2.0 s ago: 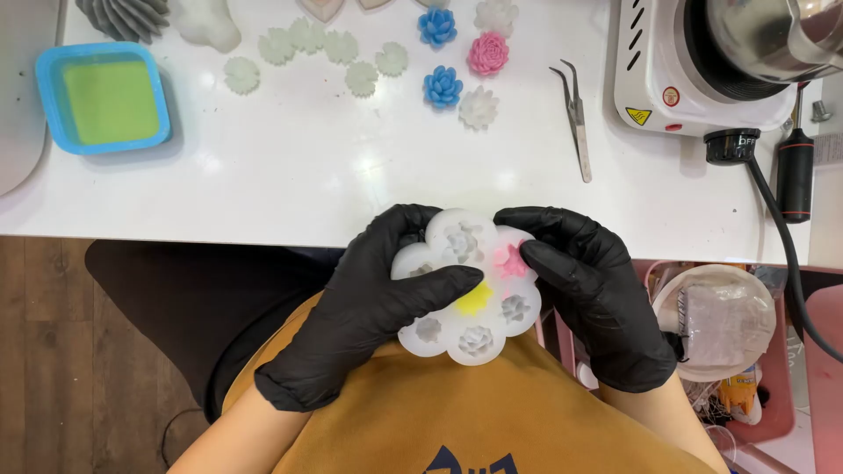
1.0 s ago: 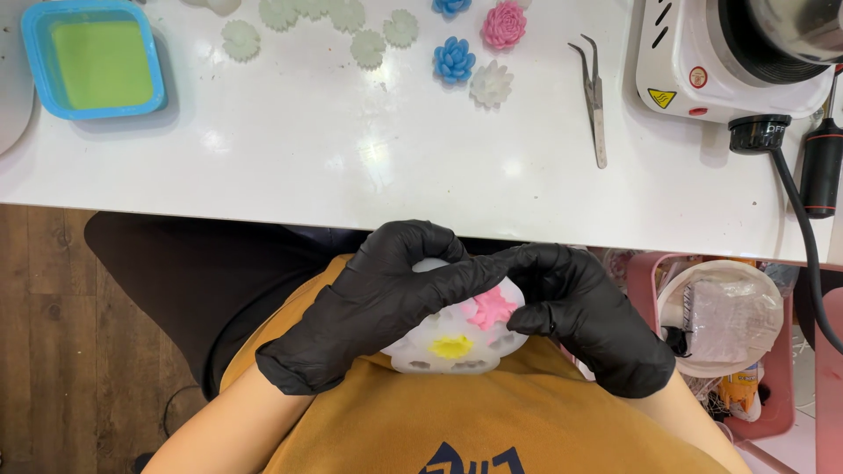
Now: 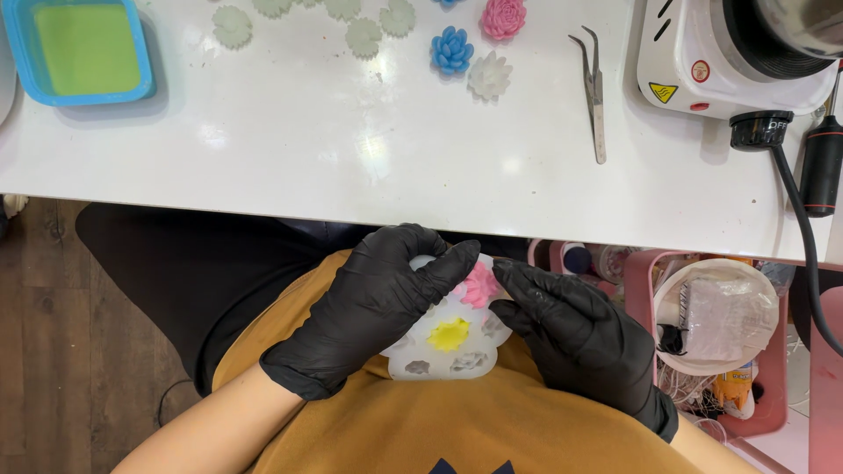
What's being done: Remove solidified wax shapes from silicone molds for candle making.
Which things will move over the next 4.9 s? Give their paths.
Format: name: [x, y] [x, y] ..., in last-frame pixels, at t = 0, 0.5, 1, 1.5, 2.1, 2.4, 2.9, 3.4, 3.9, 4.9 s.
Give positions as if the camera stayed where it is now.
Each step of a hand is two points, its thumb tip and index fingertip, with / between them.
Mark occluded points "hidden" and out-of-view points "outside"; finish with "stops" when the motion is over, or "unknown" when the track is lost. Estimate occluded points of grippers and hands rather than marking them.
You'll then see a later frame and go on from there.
white flower-shaped silicone mold: [445, 320] [440, 325] [438, 326] [439, 321] [428, 265] [464, 221] [490, 216] [486, 215] [501, 210] [503, 215]
pink wax succulent: [479, 284] [479, 291] [487, 284] [494, 272] [644, 39] [573, 44] [559, 27] stops
yellow wax succulent: [449, 334] [444, 344] [446, 348] [435, 332] [430, 282] [464, 226] [520, 210] [516, 216] stops
left hand: [469, 256]/[446, 260] [471, 259]/[448, 274] [469, 263]/[451, 272] [454, 256]/[433, 263] [420, 212]/[411, 211] [405, 169]/[405, 162] [452, 163]/[452, 189] [460, 166]/[453, 184] [464, 163]/[458, 186] [449, 161]/[465, 160]
right hand: [504, 315]/[509, 268] [481, 344]/[489, 259] [489, 312]/[490, 253] [523, 269]/[514, 237] [623, 76]/[639, 2] [557, 74]/[579, 21] [489, 222]/[496, 147] [485, 203]/[491, 169] [516, 191]/[526, 161] outside

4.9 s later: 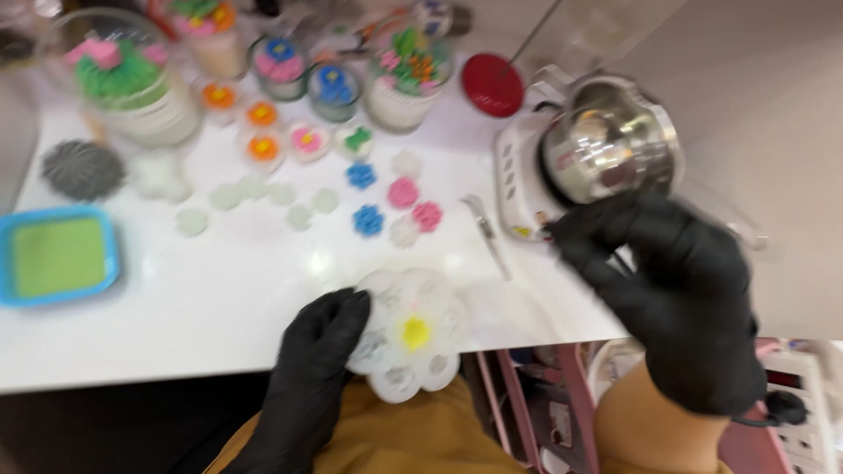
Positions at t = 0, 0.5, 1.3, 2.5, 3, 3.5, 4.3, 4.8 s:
white flower-shaped silicone mold: [410, 332] [410, 339] [409, 352] [417, 357] [414, 351] [410, 373] [371, 292] [366, 305]
yellow wax succulent: [415, 333] [420, 344] [422, 359] [427, 359] [420, 352] [416, 375] [377, 288] [372, 316]
left hand: [362, 299]/[376, 295] [368, 314]/[382, 305] [385, 319]/[395, 315] [386, 311]/[396, 320] [377, 306]/[387, 314] [375, 326]/[378, 326] [309, 284]/[320, 269] [350, 301]/[341, 277]
right hand: [584, 240]/[600, 224] [434, 334]/[432, 302] [433, 346]/[400, 311] [430, 352]/[406, 313] [447, 326]/[435, 302] [672, 130]/[681, 128] [395, 342]/[385, 275] [398, 294]/[398, 262]

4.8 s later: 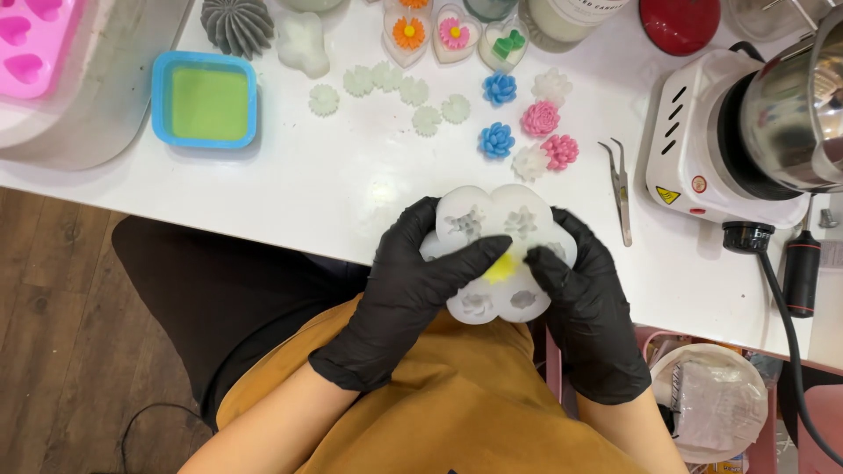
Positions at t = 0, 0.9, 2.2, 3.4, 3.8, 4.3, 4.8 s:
white flower-shaped silicone mold: [498, 254] [503, 261] [530, 239] [532, 236] [501, 234] [505, 240] [511, 235]
yellow wax succulent: [499, 267] [530, 271] [481, 205] [457, 212] stops
left hand: [495, 248]/[483, 215] [505, 250]/[471, 183] [467, 222]/[468, 183] [461, 230]/[477, 211] [440, 222]/[453, 192] [405, 209]/[457, 189] [431, 219]/[463, 186]
right hand: [536, 253]/[537, 216] [561, 242]/[532, 211] [582, 224]/[559, 212] [679, 210]/[577, 202] [585, 227]/[551, 219] [600, 217]/[557, 201] [613, 210]/[563, 192]

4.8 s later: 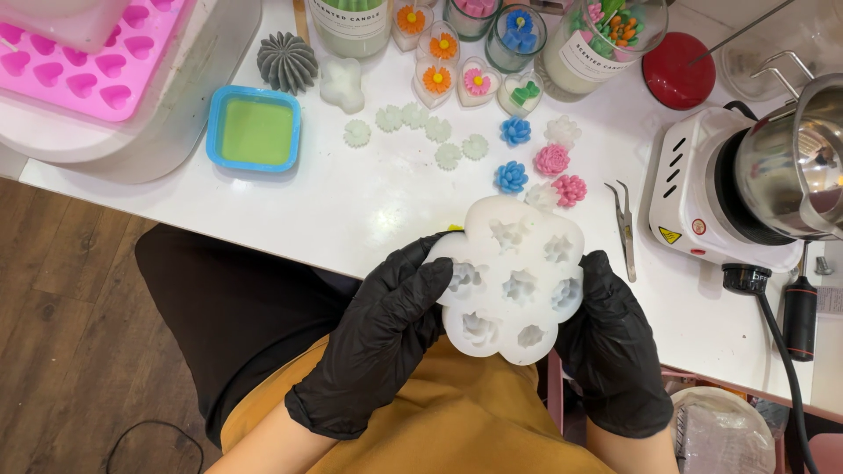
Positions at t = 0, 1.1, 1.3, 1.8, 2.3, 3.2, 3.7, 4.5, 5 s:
white flower-shaped silicone mold: [510, 280] [7, 247] [26, 243] [78, 235] [1, 39] [21, 143] outside [58, 76] outside
white ribbed cylindrical silicone mold: hidden [40, 11] [40, 11] [108, 27] outside outside outside [81, 2] outside
white rectangular silicone mold: [59, 21] [59, 21] [59, 21] [124, 90] outside outside [96, 22] outside [166, 9]
left hand: [440, 265]/[468, 236] outside outside [12, 305]/[36, 244] [21, 100]/outside outside outside [49, 72]/outside outside
right hand: [601, 261]/[556, 243] [115, 134]/outside [100, 153]/outside [98, 105]/outside outside outside [140, 41]/outside outside outside

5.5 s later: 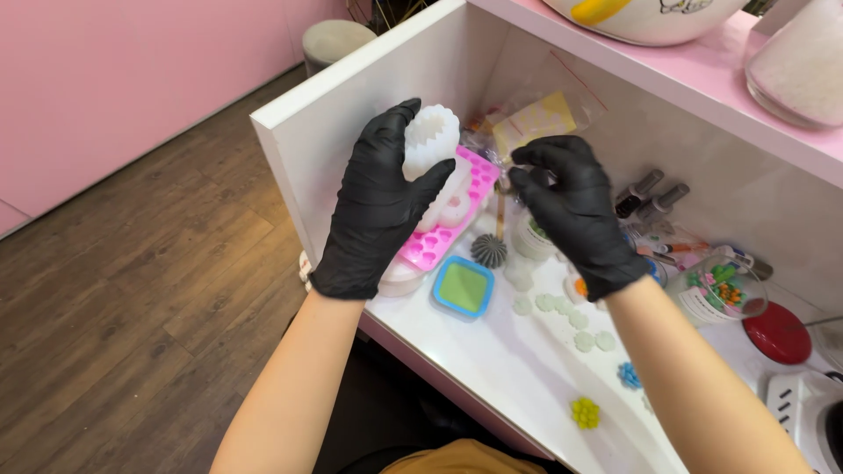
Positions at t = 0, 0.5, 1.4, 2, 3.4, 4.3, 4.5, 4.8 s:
blue square mold with green wax: [462, 287] [462, 287] [574, 359] [612, 372] [557, 352] [554, 362] stops
left hand: [448, 164]/[414, 103] [472, 288]/[464, 250] [533, 343]/[537, 337] [580, 379]/[602, 372] [544, 329]/[549, 319] [537, 338]/[545, 335] stops
right hand: [515, 183]/[522, 157] [683, 350]/[688, 323] [582, 395]/[597, 353] [621, 417]/[635, 394] [570, 383]/[578, 365] [572, 378]/[568, 357] [573, 382]/[568, 362] [574, 385]/[570, 366]

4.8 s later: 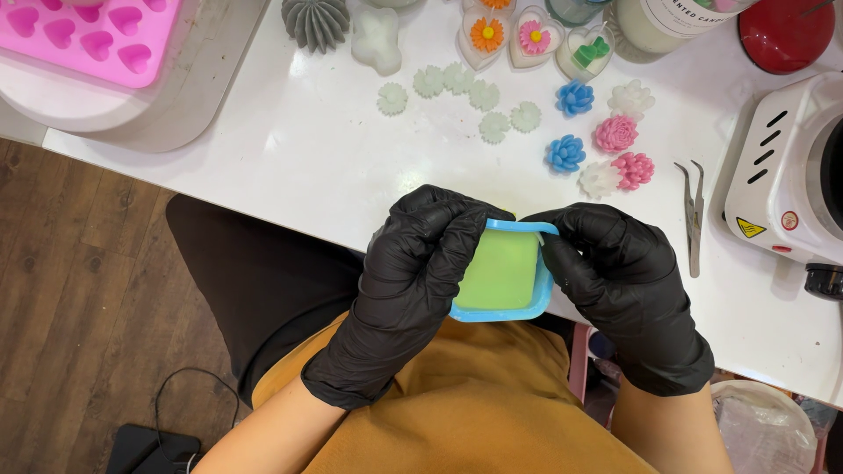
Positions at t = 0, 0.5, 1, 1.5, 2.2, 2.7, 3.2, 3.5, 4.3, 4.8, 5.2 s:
blue square mold with green wax: [499, 270] [497, 271] [497, 272] [494, 272] [490, 264] [479, 258] [482, 256] [484, 257] [476, 255] [476, 253] [475, 243]
left hand: [473, 227]/[488, 219] [473, 227]/[494, 217] [472, 228]/[493, 221] [469, 228]/[489, 219] [473, 221]/[487, 206] [454, 211]/[472, 202] [455, 209]/[475, 206] [454, 212]/[474, 206] [449, 206]/[479, 198] [448, 205]/[477, 194] [435, 196]/[466, 179]
right hand: [551, 252]/[545, 226] [552, 253]/[552, 223] [549, 245]/[545, 223] [554, 247]/[545, 224] [523, 270]/[513, 239] [517, 275]/[506, 243] [528, 253]/[520, 240] [541, 248]/[528, 222] [536, 246]/[518, 227] [513, 280]/[489, 250] [508, 275]/[483, 273]

